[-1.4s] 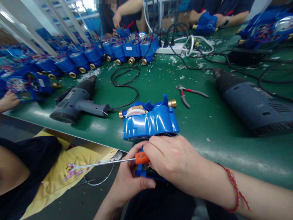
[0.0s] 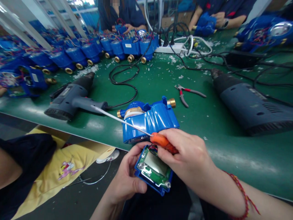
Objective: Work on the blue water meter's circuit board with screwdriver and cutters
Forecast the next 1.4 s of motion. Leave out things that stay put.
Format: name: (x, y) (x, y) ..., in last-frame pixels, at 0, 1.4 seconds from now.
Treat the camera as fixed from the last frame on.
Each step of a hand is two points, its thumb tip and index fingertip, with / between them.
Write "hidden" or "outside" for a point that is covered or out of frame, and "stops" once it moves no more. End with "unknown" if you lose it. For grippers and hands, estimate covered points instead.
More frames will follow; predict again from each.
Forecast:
orange-handled screwdriver: (153, 137) (214, 123)
left hand: (147, 190)/(151, 144) (150, 196)/(154, 147)
right hand: (161, 140)/(156, 144) (209, 129)/(214, 137)

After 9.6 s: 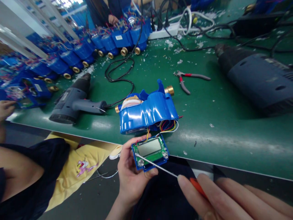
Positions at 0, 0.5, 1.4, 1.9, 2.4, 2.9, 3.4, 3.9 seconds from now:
orange-handled screwdriver: hidden (220, 163) (175, 115) (195, 115) (234, 116) (261, 168) (287, 173) (270, 162)
water meter's LCD circuit board in blue case: (150, 152) (158, 152) hidden hidden hidden (183, 136) stops
left hand: (159, 169)/(141, 140) (160, 173)/(148, 140) unknown

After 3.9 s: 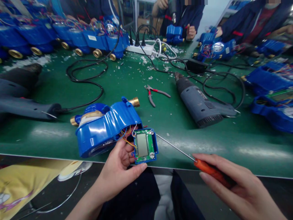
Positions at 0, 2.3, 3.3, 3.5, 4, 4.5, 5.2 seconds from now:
orange-handled screwdriver: (196, 161) hidden (179, 138) (182, 140) (183, 139) (182, 140) (191, 139)

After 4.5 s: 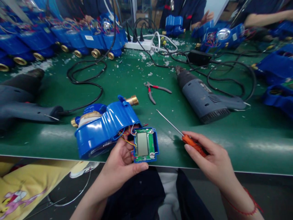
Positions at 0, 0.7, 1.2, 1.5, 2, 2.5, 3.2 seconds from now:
orange-handled screwdriver: (185, 137) (194, 137) (130, 162) (138, 154) (173, 142) (191, 143) (135, 208)
water meter's LCD circuit board in blue case: (145, 145) (144, 145) (143, 138) (142, 139) (144, 144) stops
left hand: (149, 163)/(139, 134) (147, 165)/(138, 131) (150, 169)/(139, 132) (148, 169)/(137, 139) (149, 163)/(137, 138) (147, 162)/(137, 134) (147, 165)/(135, 138)
right hand: (187, 145)/(183, 136) (190, 144)/(188, 138) (138, 155)/(139, 163) (149, 155)/(142, 160) (159, 144)/(164, 153) (181, 151)/(176, 148) outside/(114, 188)

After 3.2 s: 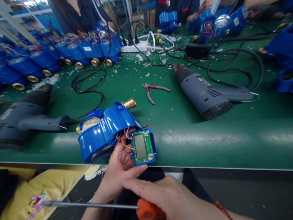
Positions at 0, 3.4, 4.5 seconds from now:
orange-handled screwdriver: (139, 208) (192, 174) (183, 174)
left hand: (148, 166)/(135, 140) (156, 167)/(136, 137) (155, 167)/(133, 134)
right hand: outside/(117, 190) (220, 184)/(194, 175) (219, 191)/(179, 173)

